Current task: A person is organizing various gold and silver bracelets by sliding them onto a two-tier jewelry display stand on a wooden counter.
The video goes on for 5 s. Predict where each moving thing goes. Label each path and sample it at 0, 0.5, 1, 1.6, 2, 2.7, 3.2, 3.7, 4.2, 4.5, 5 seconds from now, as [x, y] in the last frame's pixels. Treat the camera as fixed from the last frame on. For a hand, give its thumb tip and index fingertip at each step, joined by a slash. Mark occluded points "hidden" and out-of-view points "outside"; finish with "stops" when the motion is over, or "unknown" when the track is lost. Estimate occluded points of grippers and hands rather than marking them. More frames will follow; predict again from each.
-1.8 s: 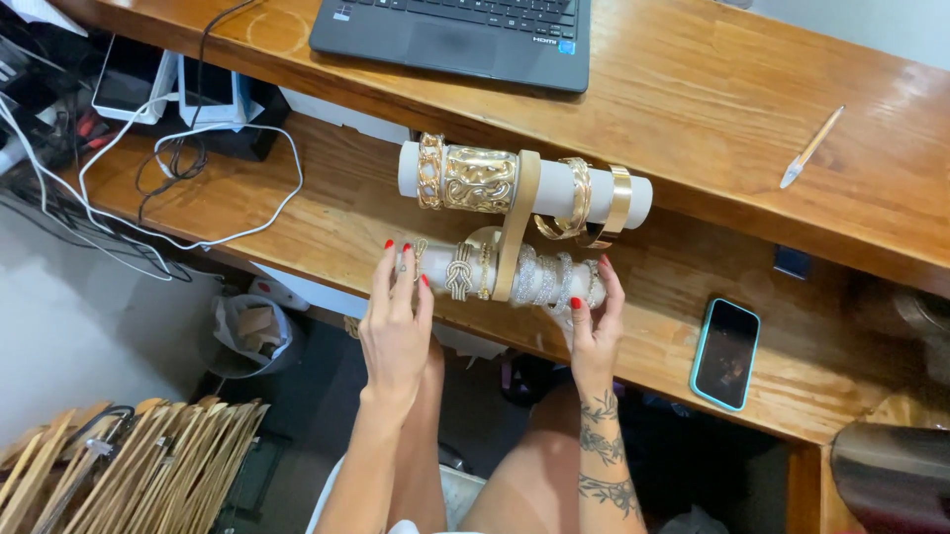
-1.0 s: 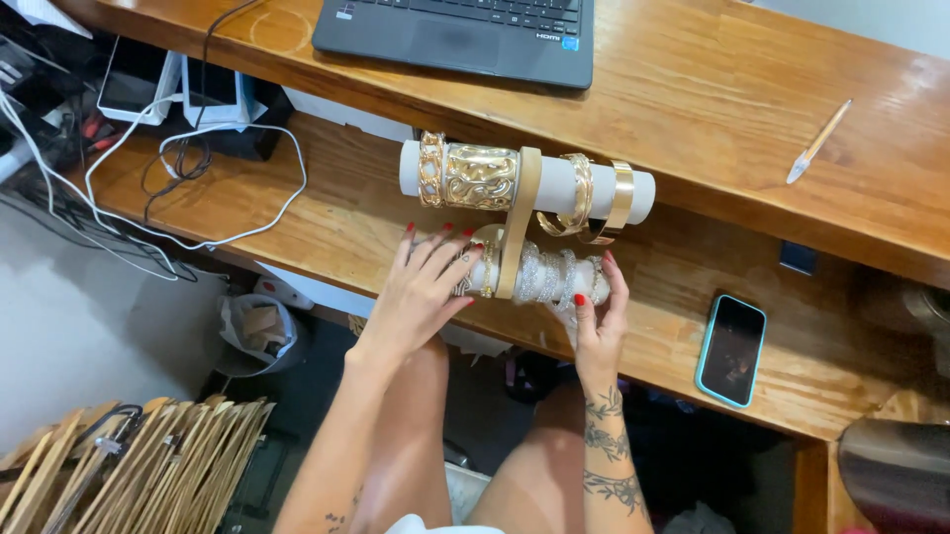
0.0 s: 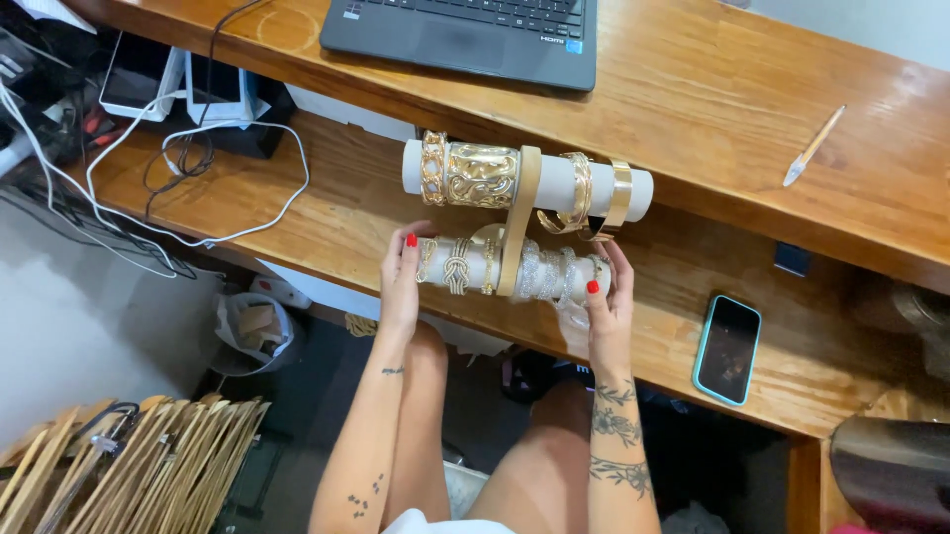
silver rhinestone bracelet: [598, 276] [598, 273] [631, 283] [619, 302] stops
smooth gold bangle: [617, 199] [617, 199] [617, 199] [617, 199] [617, 199] [680, 267] [666, 273] stops
textured gold bangle: [577, 193] [577, 193] [577, 193] [577, 193] [577, 193] [577, 193] [577, 193] [573, 184] [724, 241] [647, 249] [602, 242]
left hand: [411, 236]/[428, 219] [414, 236]/[429, 224] [411, 236]/[428, 224] [413, 234]/[430, 224] [412, 237]/[427, 227] [412, 239]/[428, 229] [413, 239]/[427, 228] [410, 240]/[425, 227] [411, 238]/[425, 224] [393, 247]/[403, 223] [396, 261]/[399, 244]
right hand: [597, 280]/[616, 241] [580, 279]/[604, 242] [620, 283]/[632, 253] [590, 302]/[633, 274] [650, 254]/[654, 240] [662, 294]/[658, 287] [648, 296]/[646, 295] [546, 223]/[555, 220] [694, 274]/[690, 273] [641, 284]/[635, 273] [611, 283]/[605, 274]

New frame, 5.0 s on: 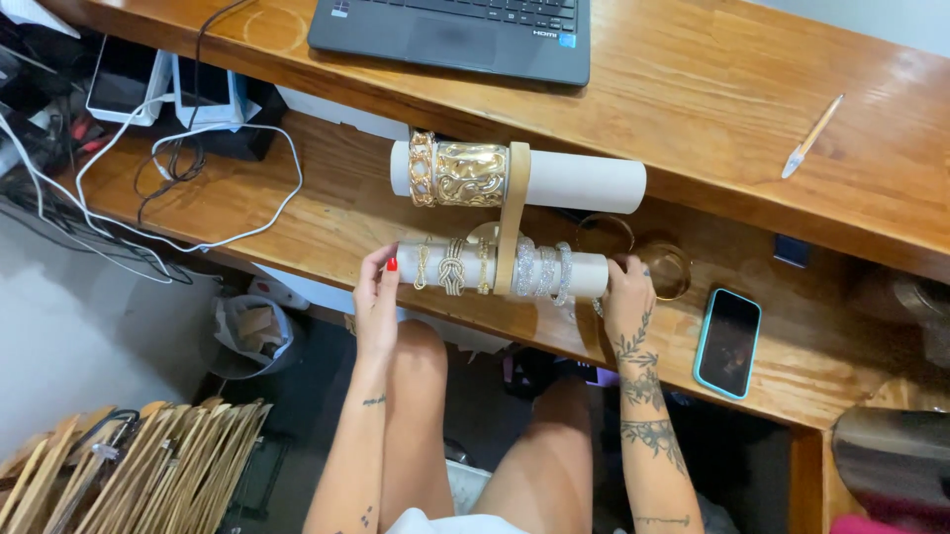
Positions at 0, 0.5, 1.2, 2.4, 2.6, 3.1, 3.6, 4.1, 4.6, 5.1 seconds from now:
gold chain-link bracelet: [422, 168] [422, 168] [418, 162] [380, 209] [371, 210] stops
wide hammered gold cuff: [471, 174] [471, 174] [471, 174] [471, 174] [471, 174] [489, 175] [304, 206] [317, 202] stops
thin gold bracelet: [422, 264] [422, 264] [422, 264] [422, 264] [422, 264] [422, 264] [422, 264] [422, 264] [425, 264] [365, 267]
left hand: [392, 262]/[394, 244] [379, 249]/[370, 221] [437, 176]/[427, 123] [397, 214]/[374, 185] [354, 167]/[336, 144] [484, 176]/[507, 145] [334, 217]/[275, 178] [349, 210]/[283, 185] [436, 290]/[444, 244] [379, 271]/[363, 237]
right hand: [609, 278]/[603, 269] [636, 270]/[628, 248] [600, 269]/[589, 251] [604, 274]/[594, 257] [604, 273]/[594, 257] [602, 275]/[591, 257] stops

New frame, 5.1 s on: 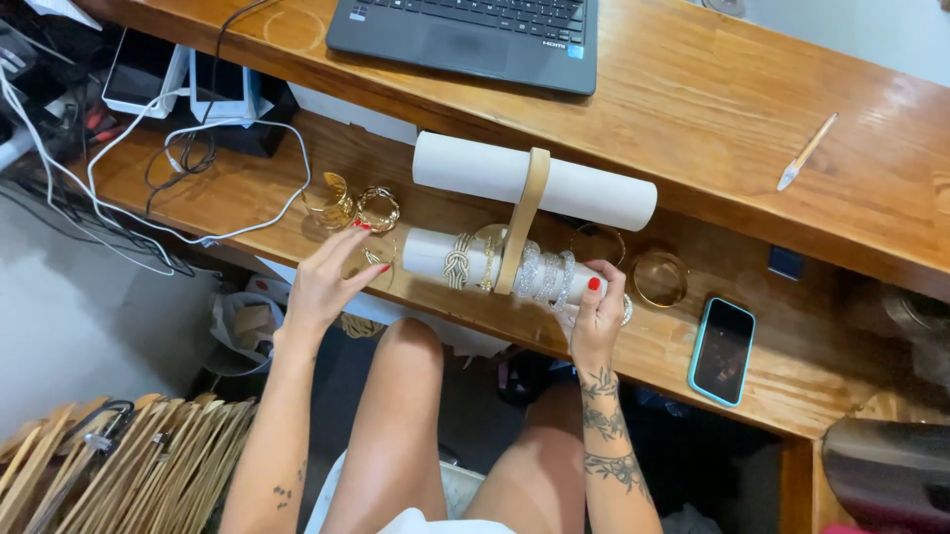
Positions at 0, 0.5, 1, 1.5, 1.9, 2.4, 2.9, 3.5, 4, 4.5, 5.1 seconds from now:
thin gold bracelet: [373, 263] [365, 232] [370, 225] stops
gold knot bracelet: [457, 261] [457, 261] [461, 268] [384, 248] [401, 246] [408, 238] stops
narrow beaded gold bracelet: [490, 264] [490, 264] [490, 264] [490, 264] [490, 264] [489, 271] [457, 270] [426, 258] [397, 246] [440, 293] [456, 283]
left hand: [385, 268]/[371, 234] [377, 252]/[355, 232] [458, 295]/[481, 243] [392, 266]/[374, 223] [419, 273]/[388, 227] [474, 299]/[497, 242] [449, 274]/[463, 237] [442, 279]/[435, 227] [409, 277]/[414, 225] [434, 268]/[440, 247] [448, 259]/[452, 250]

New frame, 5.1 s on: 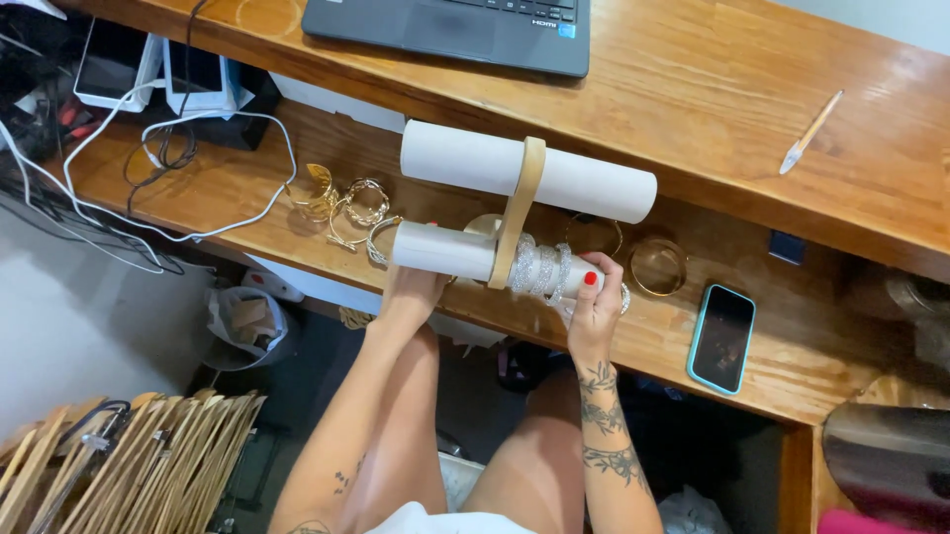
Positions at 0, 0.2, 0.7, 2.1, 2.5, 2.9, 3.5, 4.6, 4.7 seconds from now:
silver rhinestone bracelet: [625, 298] [625, 298] [625, 298] [607, 277] [599, 281] [598, 280] [584, 276] stops
smooth gold bangle: [658, 266] [658, 266] [658, 266] [658, 266] [658, 266] [658, 266] hidden [680, 234] [662, 215]
left hand: [438, 253]/[442, 243] [406, 264]/[409, 239] [381, 247]/[391, 220] [407, 240]/[400, 209] stops
right hand: [596, 274]/[592, 254] [598, 274]/[592, 253] [629, 309]/[634, 301] [613, 281]/[606, 254] [587, 289]/[615, 263] [579, 292]/[611, 264] [568, 295]/[600, 260] [681, 268]/[686, 265] [660, 252]/[666, 247]

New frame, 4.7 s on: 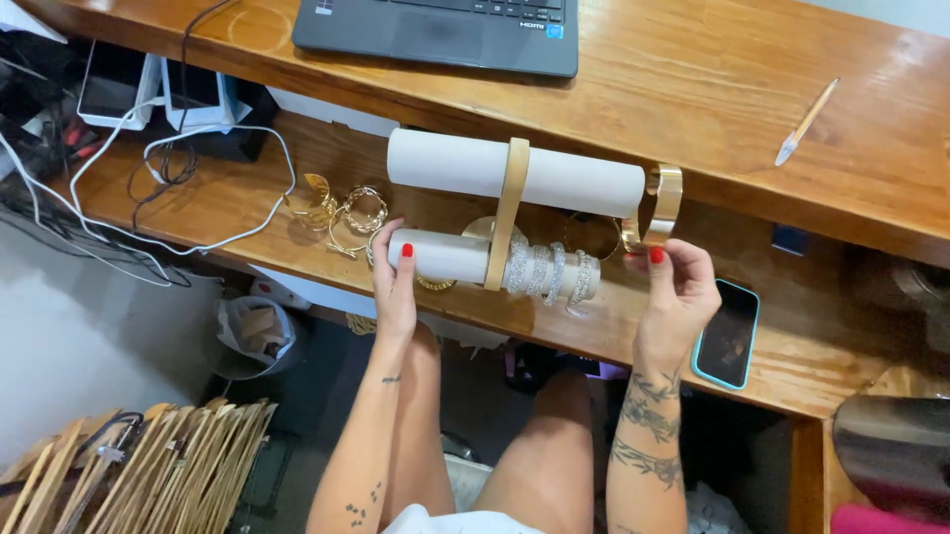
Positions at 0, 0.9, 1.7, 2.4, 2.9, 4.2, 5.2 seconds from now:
smooth gold bangle: [656, 211] [567, 185] stops
textured gold bangle: [592, 236] [592, 236] [606, 191] [595, 188] stops
wide hammered gold cuff: [313, 202] [313, 202] [313, 202] [313, 202] [307, 192] [466, 166] [465, 167]
left hand: [403, 246]/[396, 218] [405, 246]/[399, 218] [406, 246]/[397, 219] [355, 246]/[366, 225] [325, 210]/[314, 209] [463, 185]/[384, 125] [379, 221]/[363, 188]
right hand: [656, 248]/[661, 242] [589, 279]/[602, 255] [609, 226]/[602, 222] [593, 268]/[600, 241] [585, 279]/[595, 249] stops

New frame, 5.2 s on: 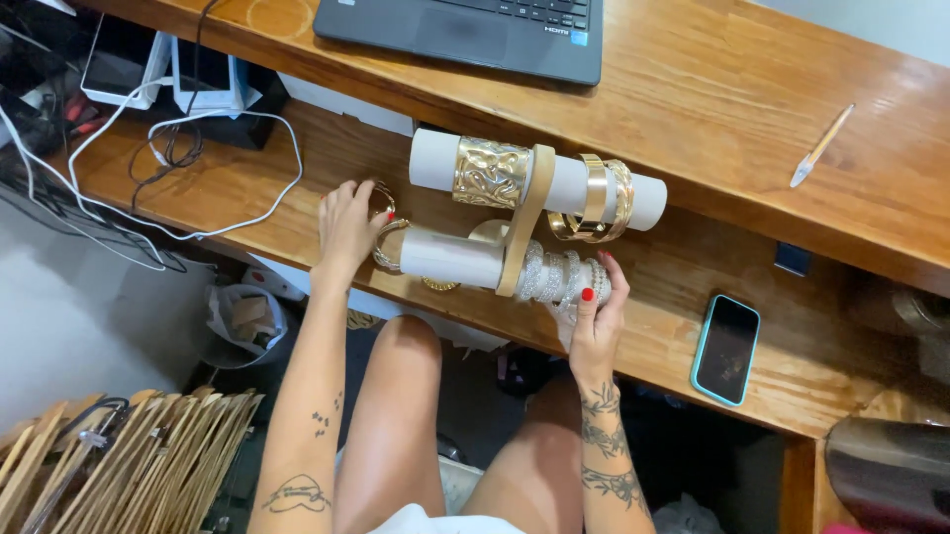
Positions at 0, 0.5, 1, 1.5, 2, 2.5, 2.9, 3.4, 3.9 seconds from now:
gold chain-link bracelet: [376, 200] [368, 175] [353, 164] [347, 164] [409, 140] [409, 146] [412, 143] [423, 147] [428, 151]
thin gold bracelet: [368, 218] [374, 213] [368, 202] [425, 200] stops
left hand: [386, 218]/[372, 183] [385, 191]/[343, 147] [356, 167]/[328, 145] [357, 176]/[322, 142] [409, 145]/[410, 102] [453, 161]/[406, 98] [450, 160]/[414, 99] [403, 147]/[410, 101] [430, 163]/[411, 104]

